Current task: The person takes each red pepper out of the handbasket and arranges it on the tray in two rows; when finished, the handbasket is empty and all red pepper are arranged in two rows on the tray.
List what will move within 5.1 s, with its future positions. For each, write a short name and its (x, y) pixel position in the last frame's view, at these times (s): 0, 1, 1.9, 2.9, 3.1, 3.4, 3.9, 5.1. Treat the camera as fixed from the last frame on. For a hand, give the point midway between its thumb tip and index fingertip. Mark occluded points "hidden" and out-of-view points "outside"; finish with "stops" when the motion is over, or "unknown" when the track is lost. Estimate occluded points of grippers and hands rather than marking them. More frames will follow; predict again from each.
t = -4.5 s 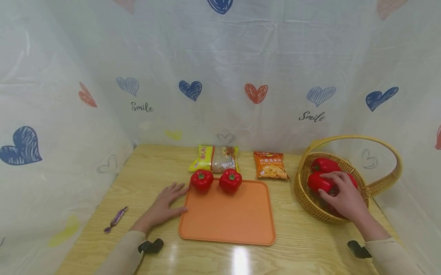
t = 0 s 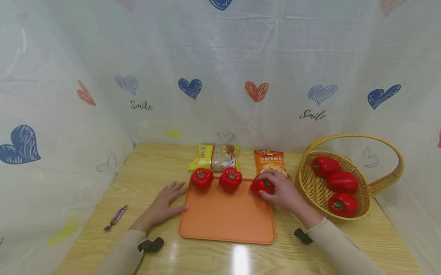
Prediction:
right hand: (257, 188) (252, 188) (250, 185) (254, 183) (256, 183) (261, 184) (275, 187) (324, 197)

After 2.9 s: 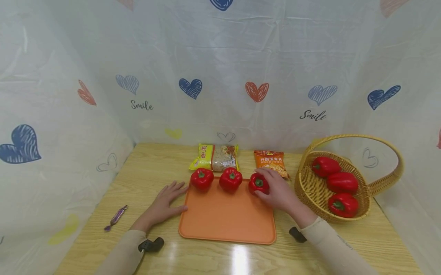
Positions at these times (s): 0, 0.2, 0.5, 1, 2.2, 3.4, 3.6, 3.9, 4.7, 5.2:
red bell pepper: (343, 205) (343, 205) (343, 205) (343, 205) (343, 205) (339, 205) (336, 204) (328, 198) stops
right hand: (254, 183) (256, 183) (261, 184) (275, 187) (324, 197) (335, 202) (332, 201) (325, 198) stops

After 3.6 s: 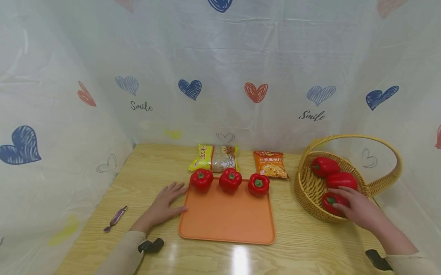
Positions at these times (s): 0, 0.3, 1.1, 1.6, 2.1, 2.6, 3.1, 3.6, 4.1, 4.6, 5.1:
red bell pepper: (335, 204) (327, 198) (325, 197) (325, 197) (327, 197) (328, 195) (328, 191) (326, 189) (322, 188) (319, 188) (314, 189)
right hand: (331, 201) (324, 198) (321, 199) (322, 199) (323, 200) (324, 197) (327, 193) (325, 190) (322, 189) (319, 189) (314, 190)

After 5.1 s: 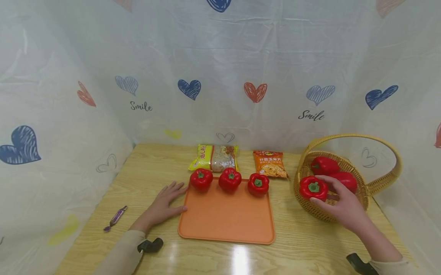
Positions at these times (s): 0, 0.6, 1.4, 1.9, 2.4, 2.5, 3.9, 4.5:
red bell pepper: (314, 189) (298, 193) (276, 202) (263, 205) (249, 205) (247, 204) (212, 203) (202, 203)
right hand: (313, 190) (298, 195) (275, 204) (262, 207) (247, 207) (246, 207) (209, 205) (200, 205)

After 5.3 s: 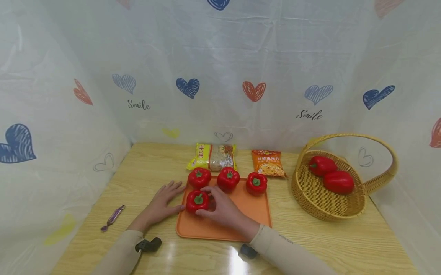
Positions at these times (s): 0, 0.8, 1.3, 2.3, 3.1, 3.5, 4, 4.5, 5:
right hand: (195, 203) (196, 203) (198, 203) (217, 203) (239, 204) (251, 204) (268, 200) (288, 194) (304, 190)

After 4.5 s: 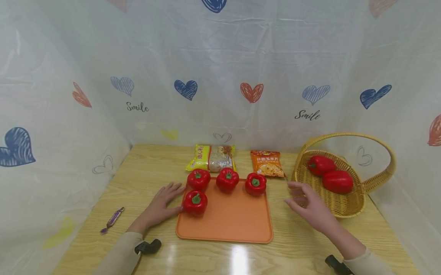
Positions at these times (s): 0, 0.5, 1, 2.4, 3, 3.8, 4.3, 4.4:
red bell pepper: (338, 182) (338, 182) (338, 182) (336, 181) (332, 183) (329, 184) stops
right hand: (286, 194) (303, 189) (314, 185) (339, 178) (336, 180) (331, 181) stops

